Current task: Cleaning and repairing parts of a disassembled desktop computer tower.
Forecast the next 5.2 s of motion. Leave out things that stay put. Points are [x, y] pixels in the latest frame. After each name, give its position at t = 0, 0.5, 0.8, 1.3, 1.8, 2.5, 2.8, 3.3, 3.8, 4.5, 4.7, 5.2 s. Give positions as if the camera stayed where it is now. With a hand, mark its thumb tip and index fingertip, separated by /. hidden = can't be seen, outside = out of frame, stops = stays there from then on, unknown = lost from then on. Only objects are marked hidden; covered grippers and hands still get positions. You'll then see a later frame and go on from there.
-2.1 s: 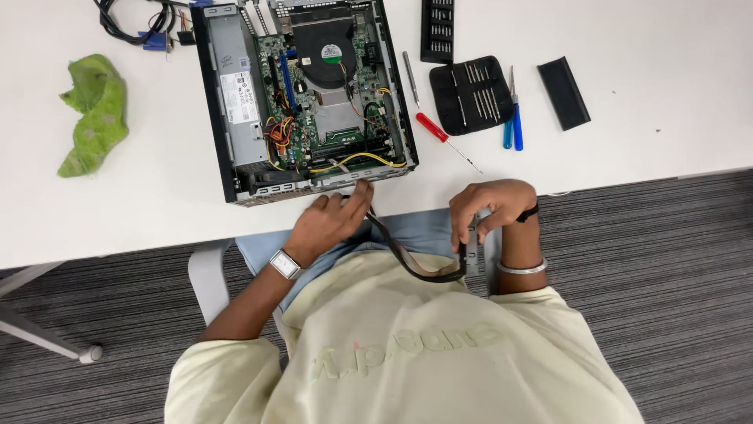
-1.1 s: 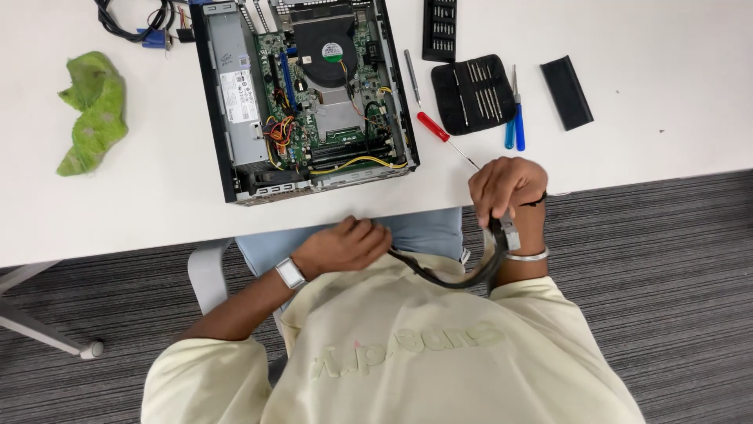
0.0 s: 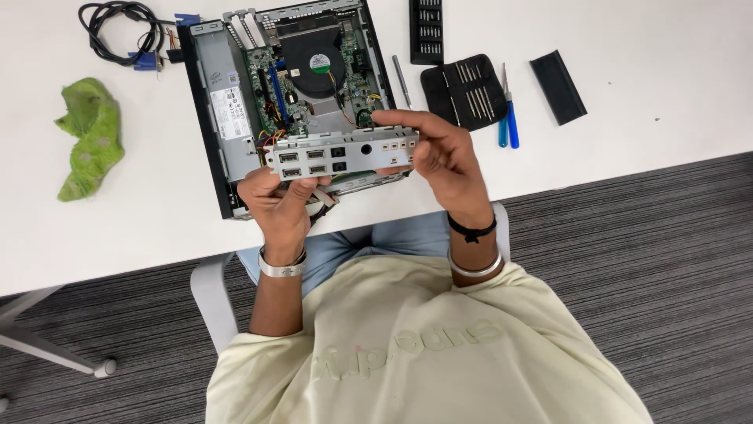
metal front I/O port panel with cables: [344, 154] [351, 151] [349, 149] [345, 143] [326, 102] [324, 88] [298, 81] [316, 85] [338, 95] [338, 98] [344, 94] [344, 96]
green cleaning cloth: [93, 137] [93, 137] [93, 137] [93, 137] [93, 137] [93, 137] [69, 121] [21, 211] [339, 78] [358, 85] [376, 81] [402, 93]
left hand: [314, 174]/[318, 168] [322, 169]/[325, 162] [321, 166]/[324, 159] [334, 144]/[302, 125] [262, 121]/[302, 134] [318, 123]/[302, 124] [298, 117]/[296, 117] [261, 113]/[292, 103] [293, 116]/[313, 88] [309, 132]/[318, 93] [308, 126]/[322, 90] [295, 122]/[317, 93]
right hand: [417, 151]/[383, 116] [379, 156]/[388, 116] [432, 129]/[392, 108] [388, 143]/[385, 117] [385, 76]/[348, 65] [112, 183]/[110, 175] [104, 154]/[50, 145] outside [343, 110]/[333, 96] [360, 95]/[352, 90] [389, 65]/[380, 60] [411, 54]/[408, 48]

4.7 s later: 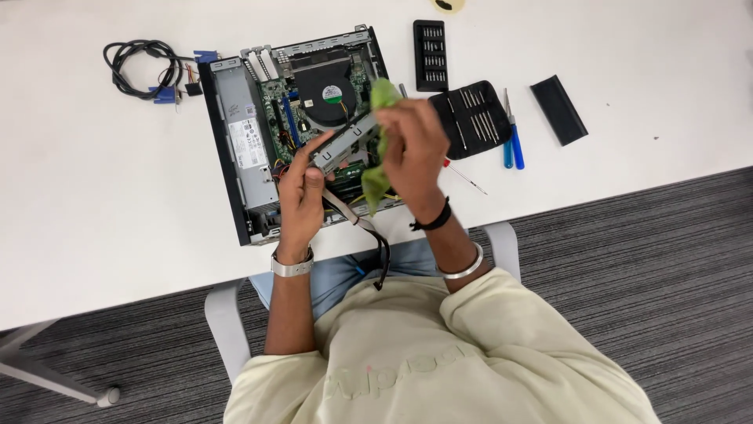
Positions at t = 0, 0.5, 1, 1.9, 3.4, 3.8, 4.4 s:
metal front I/O port panel with cables: [351, 137] [350, 138] [344, 124] [345, 126] [308, 122] stops
green cleaning cloth: [380, 124] [405, 134] [325, 136] [312, 146] [434, 84] [449, 75] [471, 63]
left hand: [317, 167]/[329, 132] [304, 163]/[325, 135] [293, 156]/[320, 150] [301, 159]/[308, 140] [262, 155]/[288, 152] stops
right hand: [392, 109]/[384, 105] [412, 99]/[409, 94] [344, 149]/[339, 144] [327, 167]/[319, 151] [459, 37]/[460, 28] unknown

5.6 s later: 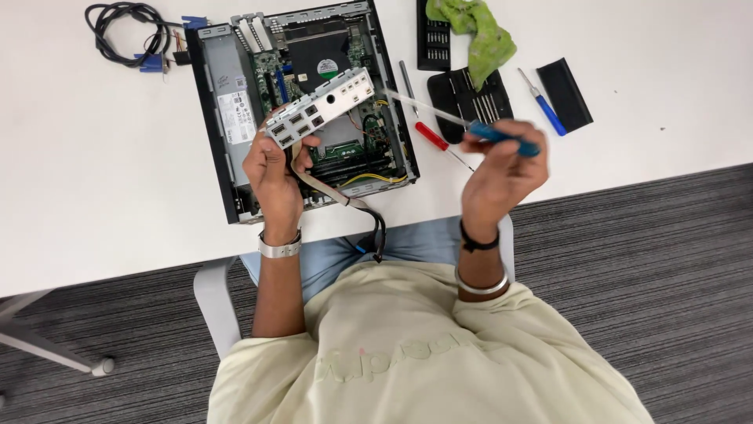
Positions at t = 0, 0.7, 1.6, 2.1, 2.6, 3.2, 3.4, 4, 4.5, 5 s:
metal front I/O port panel with cables: [320, 107] [326, 111] [333, 110] [332, 113] [331, 111] [331, 111] [328, 110] [326, 112] [334, 113] [379, 135]
teal-handled long screwdriver: [480, 131] [388, 164] [397, 186] [389, 170] [372, 169] [410, 168] [415, 163] [389, 176] [397, 152] [431, 134]
left hand: [270, 137]/[289, 114] [276, 140]/[296, 109] [283, 135]/[300, 111] [281, 137]/[301, 113] [284, 136]/[299, 110] [273, 132]/[303, 121] [270, 131]/[299, 122] [271, 137]/[294, 115] [284, 141]/[300, 111] [365, 195]/[384, 176]
right hand: [507, 142]/[503, 124] [392, 175]/[407, 158] [397, 202]/[407, 189] [391, 179]/[401, 166] [362, 180]/[371, 171] [423, 183]/[431, 167] [415, 178]/[426, 164] [400, 180]/[407, 171] [400, 153]/[408, 143] [458, 130]/[438, 128]

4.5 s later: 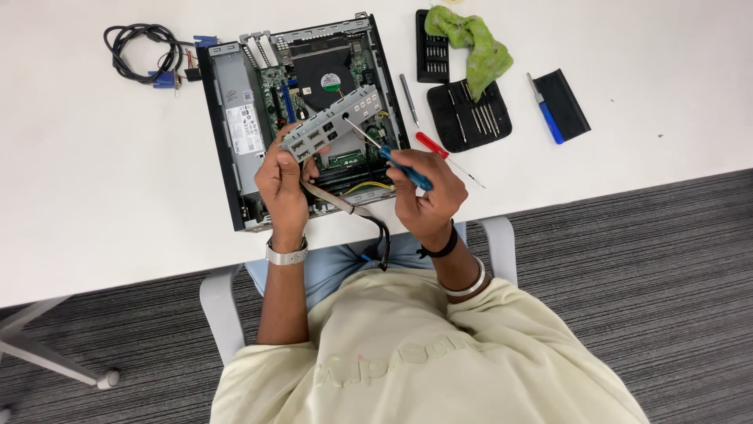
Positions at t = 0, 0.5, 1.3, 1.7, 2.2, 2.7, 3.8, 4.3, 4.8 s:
metal front I/O port panel with cables: [332, 122] [375, 143] [354, 132] [351, 130] [326, 160] [319, 164] [326, 156] [323, 152] [319, 152]
teal-handled long screwdriver: [393, 159] [427, 142] [437, 163] [419, 180] [414, 169] [395, 165] [416, 170] [399, 170] [384, 208]
left hand: [283, 150]/[299, 121] [363, 201]/[381, 182] [355, 186]/[365, 169] [370, 196]/[378, 182] [340, 169]/[340, 150] [340, 167]/[335, 156] [335, 163]/[334, 154] [334, 162]/[331, 158] [331, 162]/[332, 168]
right hand: [395, 160]/[404, 150] [453, 137]/[433, 136] [474, 150]/[442, 159] [397, 175]/[386, 165] [377, 164]/[371, 154] [370, 151]/[370, 150] [465, 164]/[410, 142] [372, 182]/[376, 166] [354, 197]/[360, 185]

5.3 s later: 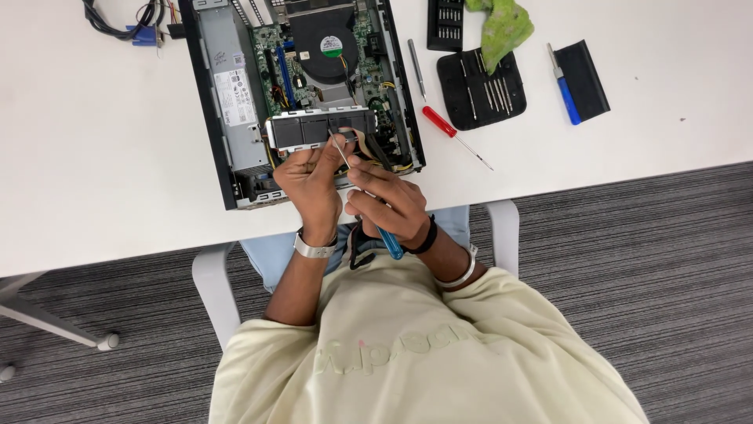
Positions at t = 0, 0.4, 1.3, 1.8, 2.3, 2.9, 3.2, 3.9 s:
metal front I/O port panel with cables: [321, 128] [317, 128] [314, 129] [324, 130] [331, 133] [335, 137] [329, 132] [355, 87]
teal-handled long screwdriver: [376, 220] [430, 195] [392, 212] [408, 212] [393, 204] [447, 200] [378, 144] [394, 106]
left hand: [335, 140]/[337, 169] [322, 138]/[326, 147] [324, 132]/[329, 135] [335, 135]/[341, 159] [342, 145]/[343, 167] [347, 146]/[346, 169] [343, 146]/[337, 153] [372, 112]/[352, 81]
right hand: [345, 198]/[355, 193] [411, 190]/[408, 172] [362, 187]/[373, 182] [385, 202]/[383, 188] [358, 193]/[362, 179] [429, 193]/[419, 180] [357, 144]/[361, 98] [364, 120]/[370, 100]

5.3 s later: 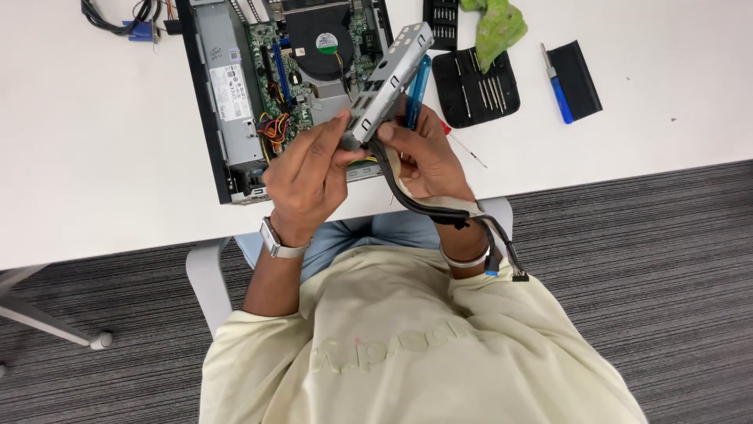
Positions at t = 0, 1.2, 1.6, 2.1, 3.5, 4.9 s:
metal front I/O port panel with cables: [387, 85] [347, 124] [349, 119] [350, 118] [374, 109] [318, 154]
teal-handled long screwdriver: [416, 100] [386, 138] [404, 138] [410, 136] [412, 111] [450, 169]
left hand: [355, 138]/[342, 110] [329, 123]/[324, 135] [362, 138]/[344, 96] [363, 133]/[346, 96] [389, 135]/[366, 114] [280, 120]/[344, 133]
right hand: [388, 121]/[385, 116] [344, 149]/[356, 112] [357, 139]/[362, 110] [363, 129]/[367, 112] [385, 106]/[391, 98] [453, 180]/[442, 150]

